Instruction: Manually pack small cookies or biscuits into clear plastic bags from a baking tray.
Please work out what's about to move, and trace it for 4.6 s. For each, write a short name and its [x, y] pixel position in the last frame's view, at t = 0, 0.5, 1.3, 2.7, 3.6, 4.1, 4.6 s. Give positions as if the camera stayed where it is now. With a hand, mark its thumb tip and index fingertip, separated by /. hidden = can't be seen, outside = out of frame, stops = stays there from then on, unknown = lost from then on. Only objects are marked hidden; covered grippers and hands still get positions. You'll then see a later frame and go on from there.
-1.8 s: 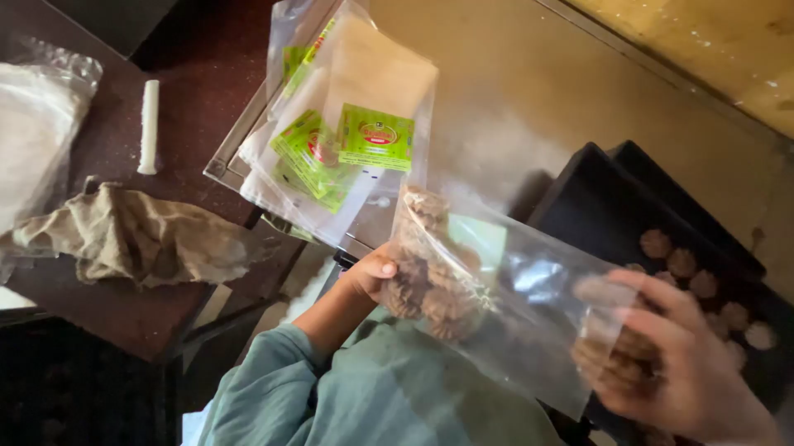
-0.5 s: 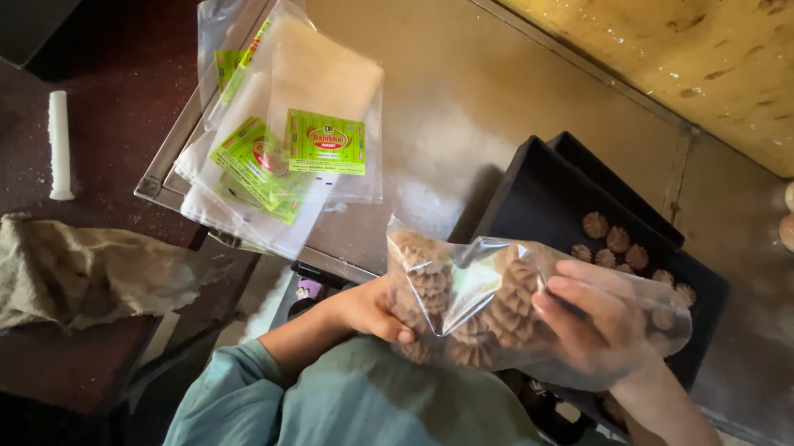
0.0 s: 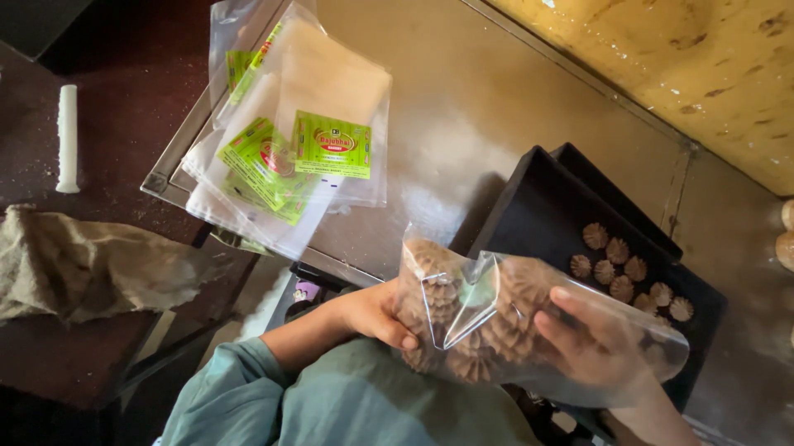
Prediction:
clear plastic bag of cookies: [524, 317] [520, 314] [419, 260] [344, 220] [360, 236] stops
stack of ridged brown cookies: [519, 305] [516, 303] [407, 244] hidden [373, 235] [376, 230] [376, 225]
left hand: [411, 350]/[461, 296] [410, 348]/[458, 300] [363, 230]/[377, 223] [391, 276]/[390, 269] [370, 205]/[382, 184] [361, 224]/[380, 190] [358, 211]/[370, 182]
right hand: [522, 341]/[537, 320] [522, 339]/[540, 322] [423, 274]/[421, 235] [357, 272]/[370, 257] [355, 260]/[390, 234] [362, 256]/[387, 238] [366, 246]/[388, 239]

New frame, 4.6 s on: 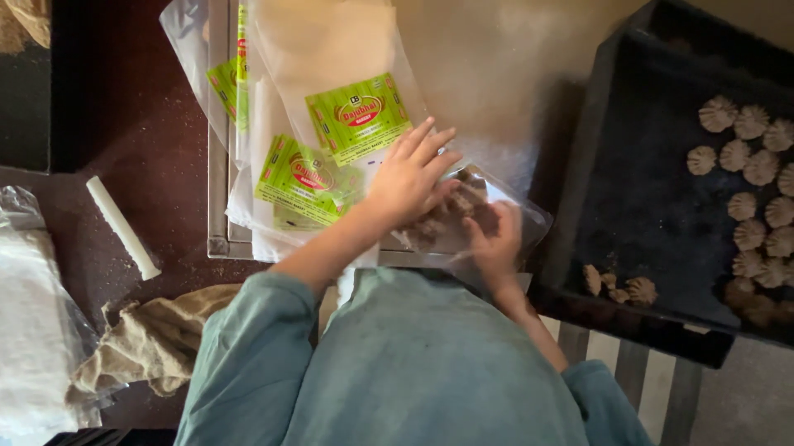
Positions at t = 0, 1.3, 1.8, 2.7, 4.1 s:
stack of ridged brown cookies: [469, 195] [473, 182] [483, 192] [485, 202] [486, 209]
left hand: [453, 193]/[455, 159] [412, 233]/[426, 193] [413, 235]/[428, 196] [414, 236]/[431, 197] [428, 231]/[434, 205]
right hand: [466, 219]/[488, 205] [447, 245]/[484, 192] [446, 243]/[460, 229] [443, 249]/[449, 234] [447, 245]/[462, 226]

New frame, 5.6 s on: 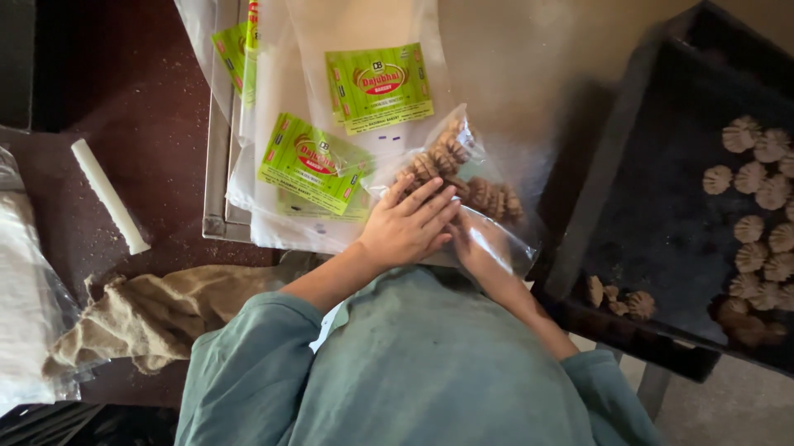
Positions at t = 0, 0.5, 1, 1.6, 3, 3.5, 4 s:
left hand: [446, 236]/[455, 202] [446, 235]/[456, 203] [446, 234]/[457, 202] [466, 237]/[462, 186] stops
right hand: [447, 225]/[449, 202] [461, 229]/[468, 201] [456, 217]/[466, 186] [456, 232]/[458, 199] [503, 223]/[511, 209] [459, 230]/[502, 194] [469, 221]/[505, 196]

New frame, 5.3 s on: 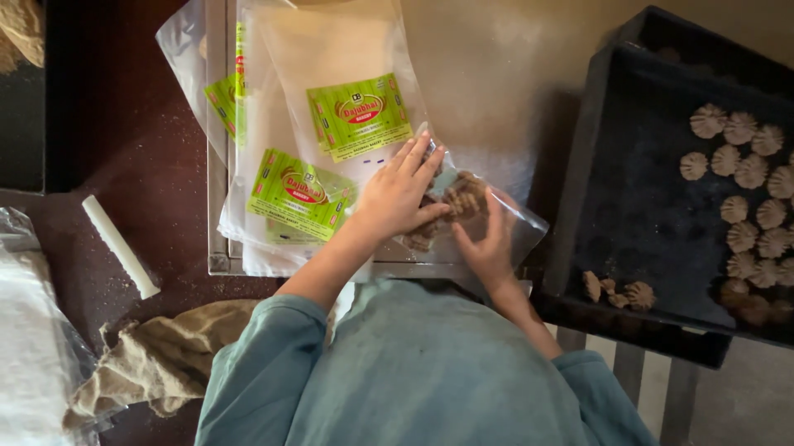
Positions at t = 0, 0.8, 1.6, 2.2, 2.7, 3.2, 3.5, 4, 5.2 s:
stack of ridged brown cookies: [465, 198] [462, 193] [461, 196] [465, 193] [468, 194] [475, 196] [485, 204] [483, 216] [473, 217]
left hand: [446, 209]/[438, 146] [446, 217]/[438, 146] [446, 218]/[440, 149] [458, 234]/[471, 204] [457, 234]/[472, 203] [458, 232]/[474, 200] [458, 232]/[472, 202] [459, 230]/[473, 199] [461, 228]/[473, 192]
right hand: [455, 226]/[490, 191] [463, 223]/[486, 213] [454, 225]/[484, 203] [483, 207]/[493, 189] [487, 203]/[495, 190] [493, 206]/[499, 194] [500, 222]/[503, 214] [502, 260]/[500, 255] [466, 239]/[478, 206]

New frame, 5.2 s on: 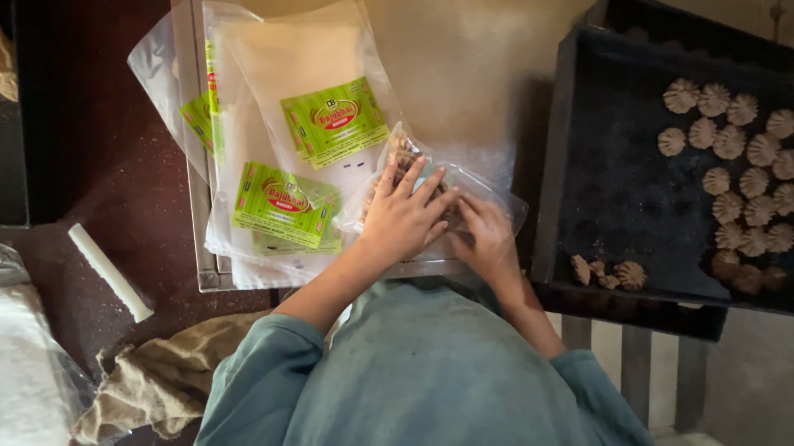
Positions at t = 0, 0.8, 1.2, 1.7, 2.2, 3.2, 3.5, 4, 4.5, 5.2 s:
stack of ridged brown cookies: [457, 213] [456, 210] [460, 206] [451, 198] [448, 192] [441, 191] [437, 187] [436, 189] hidden hidden
left hand: [446, 225]/[454, 188] [445, 225]/[451, 187] [444, 224]/[452, 186] [435, 209]/[434, 168] [425, 215]/[406, 154] [422, 216]/[409, 156] [422, 216]/[409, 156] [422, 217]/[409, 156] [409, 259]/[411, 196] [397, 260]/[408, 199]
right hand: [453, 235]/[462, 202] [450, 225]/[459, 191] [456, 203]/[474, 186] [437, 216]/[457, 178] [444, 208]/[460, 173] [447, 211]/[456, 174] [446, 207]/[457, 183] [443, 203]/[453, 177] [443, 207]/[456, 178] [437, 242]/[456, 175]

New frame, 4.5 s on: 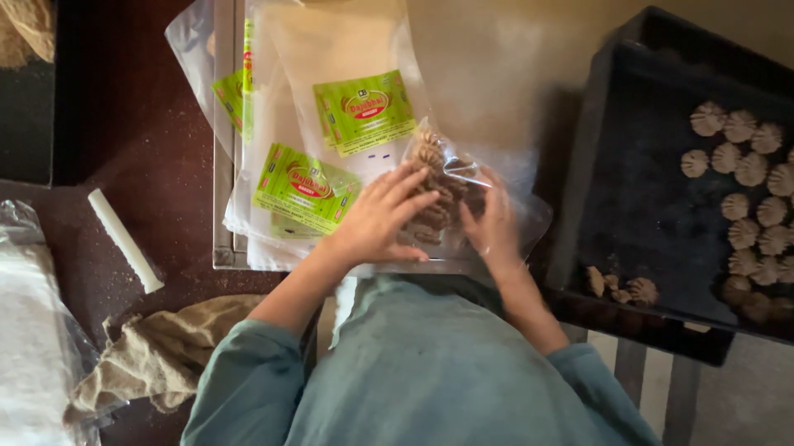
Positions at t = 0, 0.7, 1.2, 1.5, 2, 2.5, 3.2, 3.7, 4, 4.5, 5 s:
right hand: [463, 202]/[480, 174] [453, 237]/[479, 171] [439, 246]/[471, 171] [457, 215]/[479, 168] [472, 193]/[474, 168] [472, 191]/[481, 170] [475, 194]/[483, 174] [480, 187]/[478, 162] [475, 187]/[479, 161] [474, 200]/[478, 160] [467, 195]/[479, 161]

